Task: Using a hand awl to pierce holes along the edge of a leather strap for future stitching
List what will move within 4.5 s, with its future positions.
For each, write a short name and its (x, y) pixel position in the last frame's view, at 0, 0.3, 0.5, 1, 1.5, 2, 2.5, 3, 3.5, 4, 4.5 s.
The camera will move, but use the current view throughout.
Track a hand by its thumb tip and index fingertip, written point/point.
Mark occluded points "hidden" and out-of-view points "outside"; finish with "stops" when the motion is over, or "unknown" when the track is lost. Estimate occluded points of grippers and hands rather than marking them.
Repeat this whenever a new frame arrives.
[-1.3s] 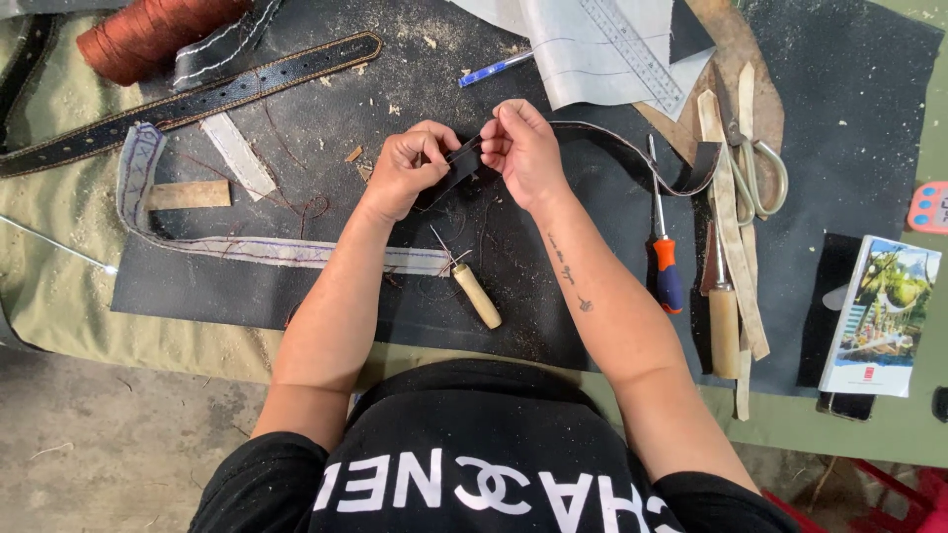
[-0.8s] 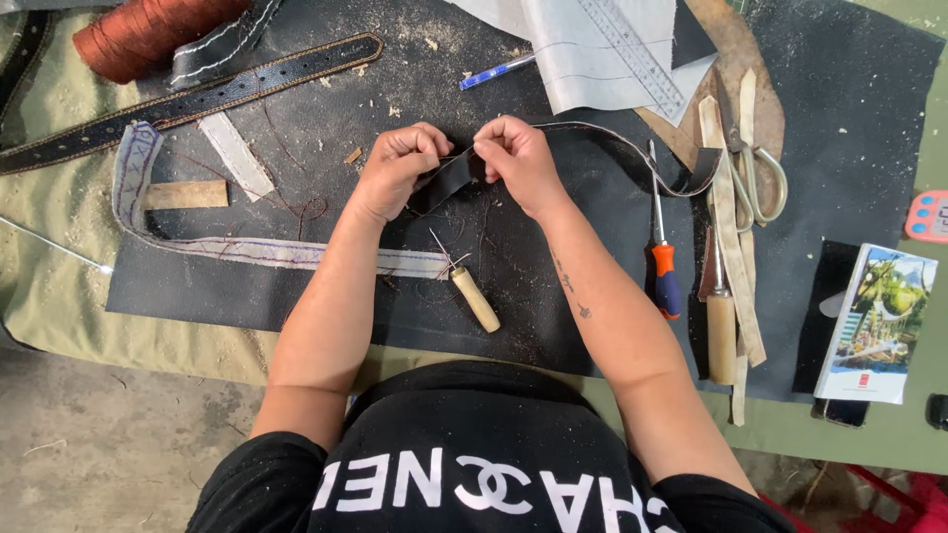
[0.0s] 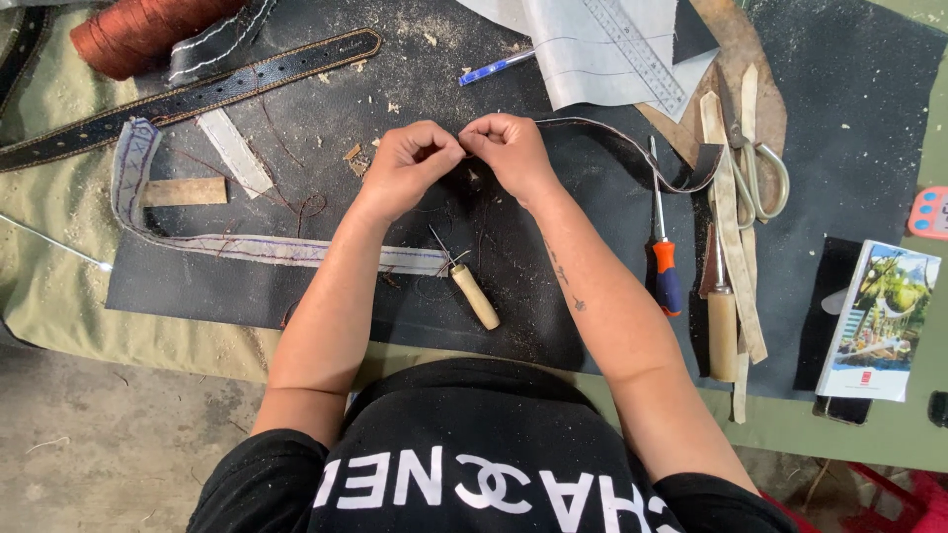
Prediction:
black leather strap: (572, 123) (568, 123) (567, 125) (567, 126) (566, 132) (568, 131) (595, 118) (576, 114) (587, 116) (570, 119) (565, 121)
needle with brown thread: (461, 141) (462, 135) (462, 127) (465, 137) (466, 165) (472, 160) (488, 151) (455, 143) (459, 169) (465, 147) (463, 153)
left hand: (459, 153)/(459, 158) (452, 145)/(455, 136) (454, 147)/(456, 132) (461, 146)/(463, 142) (444, 139)/(445, 143) (451, 153)/(441, 152) (470, 159)/(469, 155) (474, 162)/(471, 155) (465, 148)/(465, 148) (463, 148)/(462, 147) (465, 147)/(459, 143)
right hand: (463, 134)/(458, 134) (465, 122)/(465, 127) (463, 127)/(465, 134) (464, 134)/(467, 135) (479, 165)/(479, 158) (482, 162)/(483, 157) (514, 148)/(506, 143) (461, 143)/(456, 141) (462, 192)/(453, 177) (475, 148)/(470, 144) (467, 165)/(467, 161)

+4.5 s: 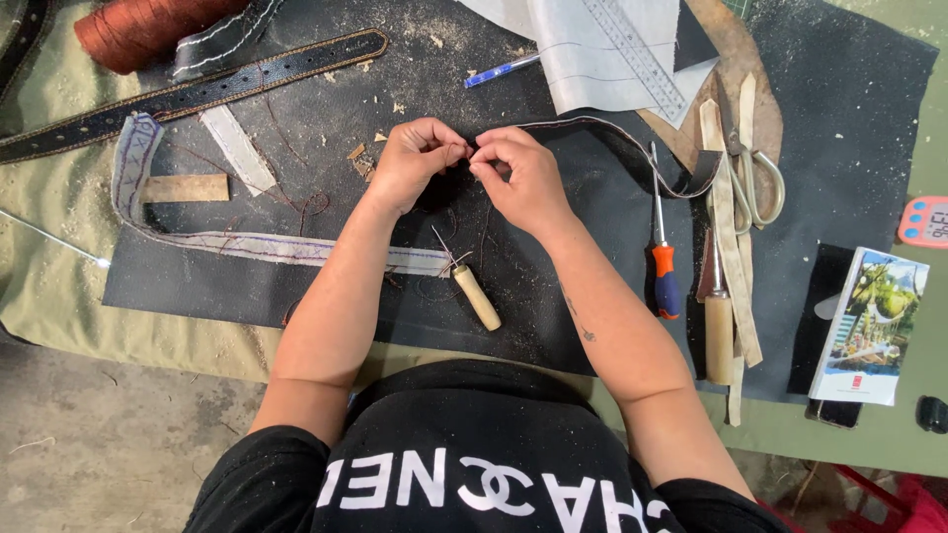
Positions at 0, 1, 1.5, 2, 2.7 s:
right hand: (474, 165)/(475, 161) (473, 151)/(466, 141) (475, 153)/(471, 149) (471, 154)/(470, 141) (493, 143)/(503, 152)

